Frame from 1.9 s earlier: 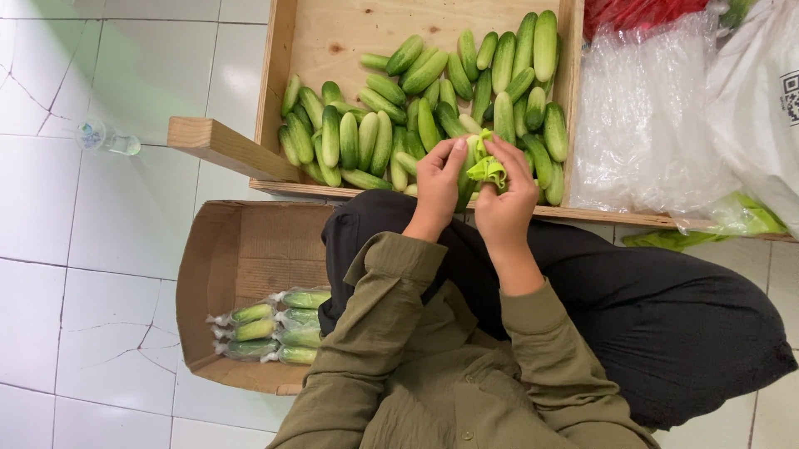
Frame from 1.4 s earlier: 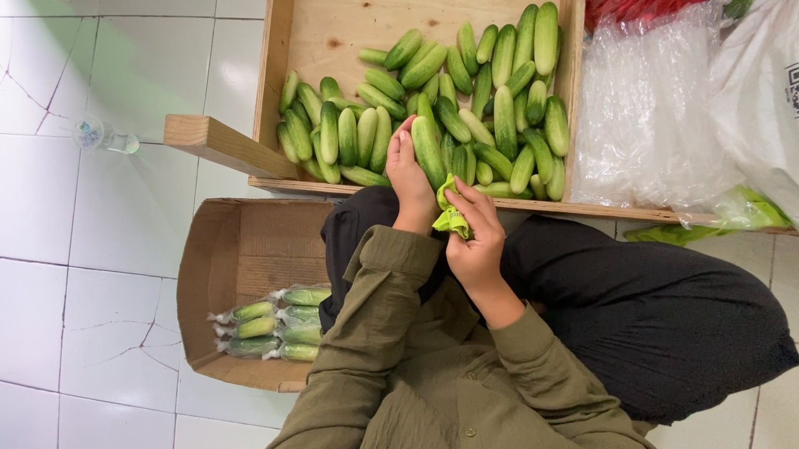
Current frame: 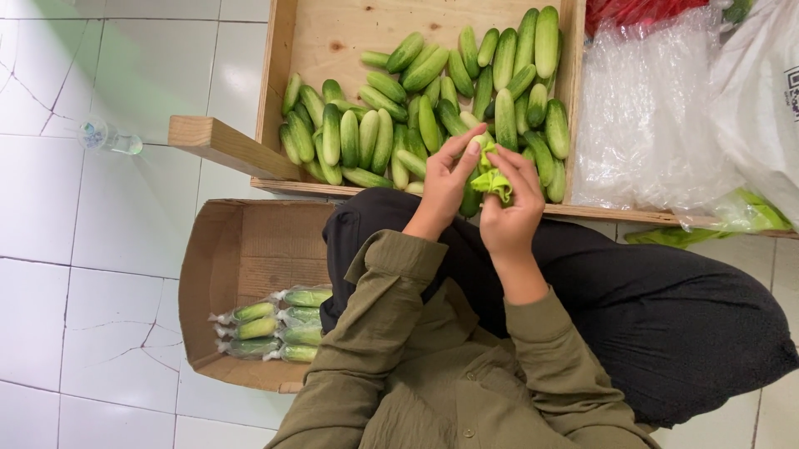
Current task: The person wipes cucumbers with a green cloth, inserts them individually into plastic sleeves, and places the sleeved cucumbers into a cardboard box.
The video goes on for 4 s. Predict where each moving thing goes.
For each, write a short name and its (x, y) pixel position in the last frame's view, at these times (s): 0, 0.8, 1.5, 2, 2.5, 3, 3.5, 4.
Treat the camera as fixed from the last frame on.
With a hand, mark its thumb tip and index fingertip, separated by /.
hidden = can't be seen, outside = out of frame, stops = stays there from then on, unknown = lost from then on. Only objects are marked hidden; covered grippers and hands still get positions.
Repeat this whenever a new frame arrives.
green cucumber: (474, 175) (461, 161) (446, 160) (467, 171) (446, 163) (462, 174) (534, 203) (640, 238)
green cloth: (491, 177) (478, 180) (465, 183) (489, 172) (467, 195) (478, 188) (493, 192) (493, 192)
left hand: (476, 142)/(484, 121) (450, 129)/(457, 125) (423, 136)/(429, 122) (462, 132)/(470, 135) (424, 132)/(437, 130) (446, 141)/(456, 135) (522, 173)/(525, 170) (623, 181)/(621, 173)
right hand: (500, 182)/(487, 155) (486, 186)/(471, 159) (471, 187)/(454, 163) (499, 179)/(486, 149) (468, 197)/(457, 173) (465, 212)/(473, 188) (542, 198)/(548, 181) (636, 243)/(640, 216)

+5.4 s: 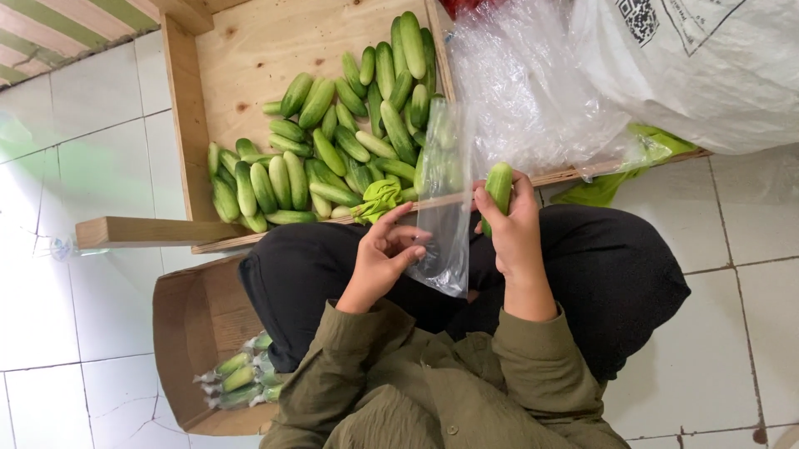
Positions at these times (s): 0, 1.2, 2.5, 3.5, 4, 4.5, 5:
green cucumber: (496, 197) (466, 199) (471, 215) (418, 216) (366, 225) (369, 232) (388, 209)
clear plastic sleeve: (443, 200) (399, 215) (419, 215) (397, 219) (371, 229) (353, 239) (376, 191)
left hand: (426, 249)/(408, 200) (408, 205)/(396, 199) (408, 228)/(396, 223) (416, 233)/(405, 201) (405, 230)/(397, 217) (392, 232)/(384, 224) (404, 220)/(405, 196)
right hand: (476, 188)/(493, 174) (448, 205)/(468, 172) (465, 222)/(481, 200) (404, 216)/(416, 189) (336, 236)/(344, 215) (334, 227)/(340, 232) (330, 191)/(345, 185)

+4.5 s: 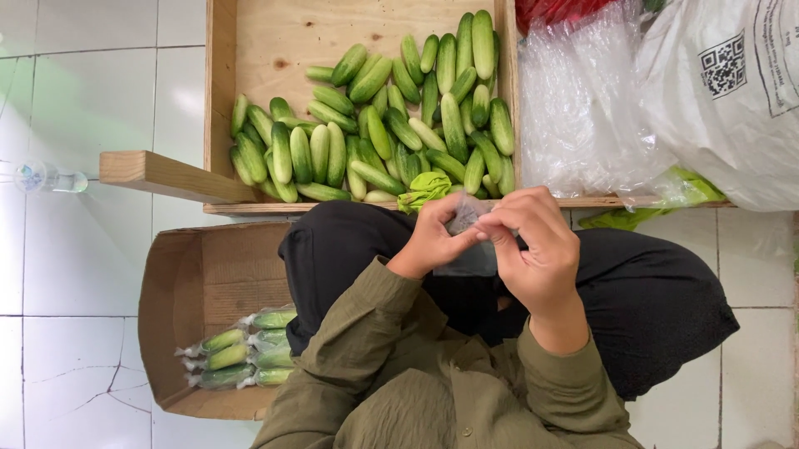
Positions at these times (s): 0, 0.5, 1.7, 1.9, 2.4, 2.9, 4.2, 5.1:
green cucumber: (466, 224) (478, 205) (451, 202) (464, 211) (467, 209) (470, 212) (441, 203) (436, 208)
clear plastic sleeve: (468, 229) (513, 186) (480, 152) (500, 175) (509, 180) (514, 190) (425, 134) (401, 141)
left hand: (493, 228)/(483, 219) (500, 218)/(495, 195) (489, 206)/(473, 195) (496, 214)/(486, 202) (502, 220)/(493, 212) (503, 225)/(493, 214) (472, 182)/(468, 168) (424, 163)/(440, 165)
right hand: (479, 215)/(483, 221) (553, 179)/(558, 176) (473, 217)/(481, 186) (480, 205)/(477, 195) (579, 150)/(572, 141) (541, 158)/(533, 153) (454, 207)/(445, 189) (469, 212)/(457, 184)

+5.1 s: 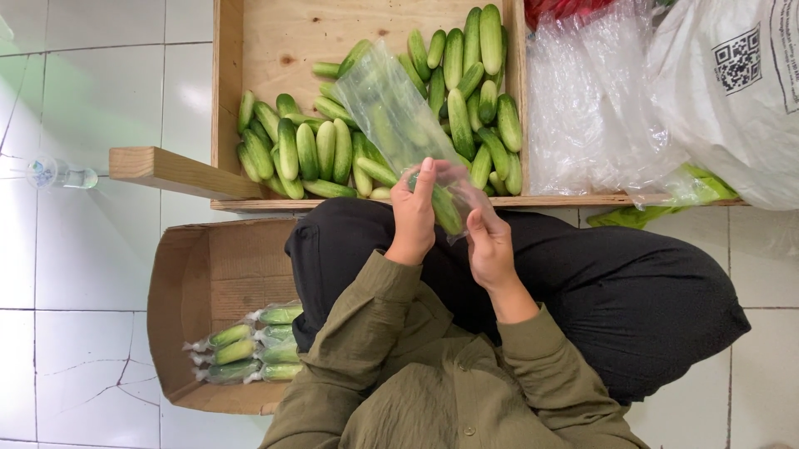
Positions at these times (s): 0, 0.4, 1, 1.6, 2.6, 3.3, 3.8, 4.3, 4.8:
green cucumber: (439, 205) (428, 204) (446, 189) (439, 201) (437, 213) (450, 256) (449, 260) (446, 268) (452, 262)
clear plastic sleeve: (406, 137) (395, 141) (412, 126) (403, 140) (408, 151) (494, 215) (494, 209) (501, 228) (501, 226)
left hand: (429, 159)/(445, 162) (415, 162)/(438, 168) (434, 163)/(451, 152) (422, 159)/(430, 153) (424, 161)/(441, 164) (501, 229)/(484, 247) (495, 226)/(481, 250) (496, 240)/(475, 263) (496, 214)/(486, 254)
right hand: (473, 209)/(461, 181) (432, 230)/(433, 200) (467, 214)/(463, 185) (460, 216)/(455, 187) (454, 215)/(442, 214) (495, 196)/(497, 191) (594, 161)/(565, 131) (497, 232)/(498, 230) (558, 194)/(554, 193)

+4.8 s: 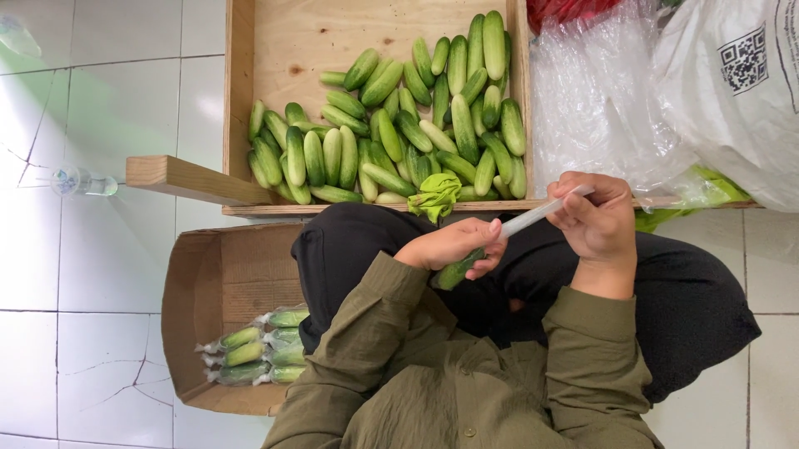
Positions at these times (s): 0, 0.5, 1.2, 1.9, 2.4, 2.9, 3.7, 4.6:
green cucumber: (457, 267) hidden hidden hidden (516, 302) (568, 260) (466, 232) (472, 234)
clear plastic sleeve: (506, 231) (506, 243) (517, 269) (552, 269) (535, 279) (565, 249) (468, 219) (476, 224)
left hand: (500, 218)/(490, 259) (515, 257)/(517, 249) (510, 274)/(510, 260) (550, 275)/(533, 286) (555, 250)/(555, 233) (562, 230)/(554, 219) (479, 191)/(471, 188) (486, 203)/(487, 189)
right hand: (563, 197)/(559, 197) (533, 240)/(539, 244) (576, 256)/(578, 254) (542, 243)/(552, 242) (500, 226)/(506, 228) (475, 208)/(479, 215) (469, 202)/(468, 208) (489, 201)/(490, 206)

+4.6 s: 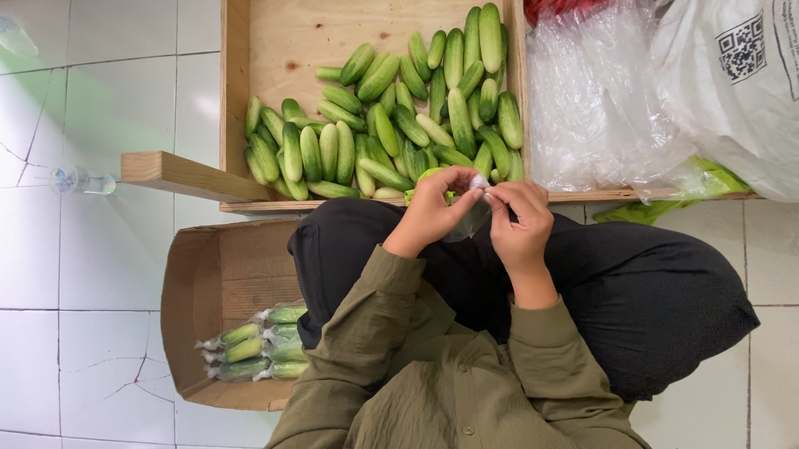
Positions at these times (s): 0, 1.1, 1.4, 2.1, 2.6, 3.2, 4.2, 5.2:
green cucumber: (467, 222) (462, 215) (451, 225) (458, 242) (441, 228) (438, 220) (428, 230) (228, 342)
clear plastic sleeve: (471, 212) (468, 207) (457, 213) (466, 233) (440, 216) (436, 208) (427, 211) (218, 343)
left hand: (481, 191)/(481, 177) (484, 201)/(482, 188) (466, 182)/(468, 174) (492, 201)/(496, 188) (426, 161)/(452, 157) (393, 161)/(433, 188) (399, 165)/(425, 194) (261, 337)/(259, 340)
right hand: (483, 189)/(485, 193) (486, 187)/(483, 190) (474, 189)/(474, 191) (515, 183)/(512, 188) (457, 206)/(429, 200) (425, 219)/(435, 235) (425, 224)/(428, 236) (229, 349)/(236, 333)

